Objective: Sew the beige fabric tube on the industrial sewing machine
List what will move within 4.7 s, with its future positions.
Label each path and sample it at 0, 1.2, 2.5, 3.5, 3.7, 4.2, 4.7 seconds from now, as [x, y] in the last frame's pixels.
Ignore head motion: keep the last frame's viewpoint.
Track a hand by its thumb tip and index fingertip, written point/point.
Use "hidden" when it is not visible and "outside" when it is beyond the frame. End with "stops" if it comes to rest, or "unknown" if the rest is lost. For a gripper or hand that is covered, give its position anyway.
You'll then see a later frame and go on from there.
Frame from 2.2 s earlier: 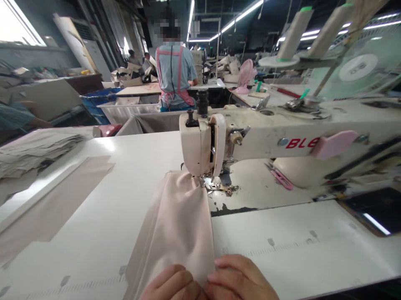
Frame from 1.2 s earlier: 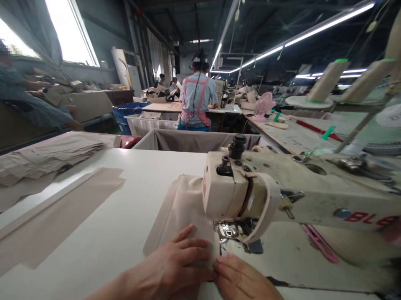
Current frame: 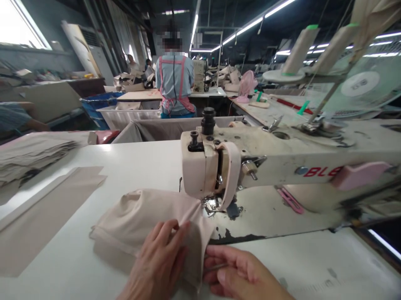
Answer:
beige fabric tube: [150, 218] [150, 226] [135, 215] [145, 222] stops
left hand: [181, 248]/[192, 229] [207, 242]/[218, 233] [200, 220]/[205, 222] [200, 207]/[201, 210] [201, 206]/[199, 212] [202, 240]/[206, 225] [206, 241]/[206, 240]

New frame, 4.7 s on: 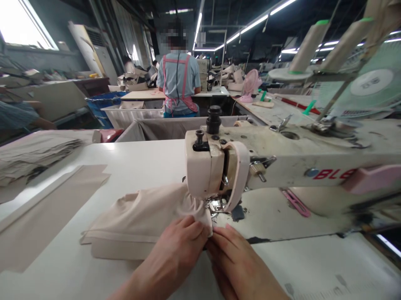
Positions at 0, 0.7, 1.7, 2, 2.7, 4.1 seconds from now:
beige fabric tube: [148, 219] [146, 212] [143, 216] [142, 213] [142, 211] [144, 207]
left hand: [209, 242]/[209, 242] [202, 218]/[210, 219] [202, 217]/[208, 224] [201, 218]/[209, 224] [200, 211]/[204, 219] [199, 202]/[200, 208]
right hand: [220, 260]/[201, 242] [228, 246]/[208, 221] [230, 247]/[211, 224] [231, 246]/[210, 221] [228, 233]/[209, 217] [229, 235]/[212, 218]

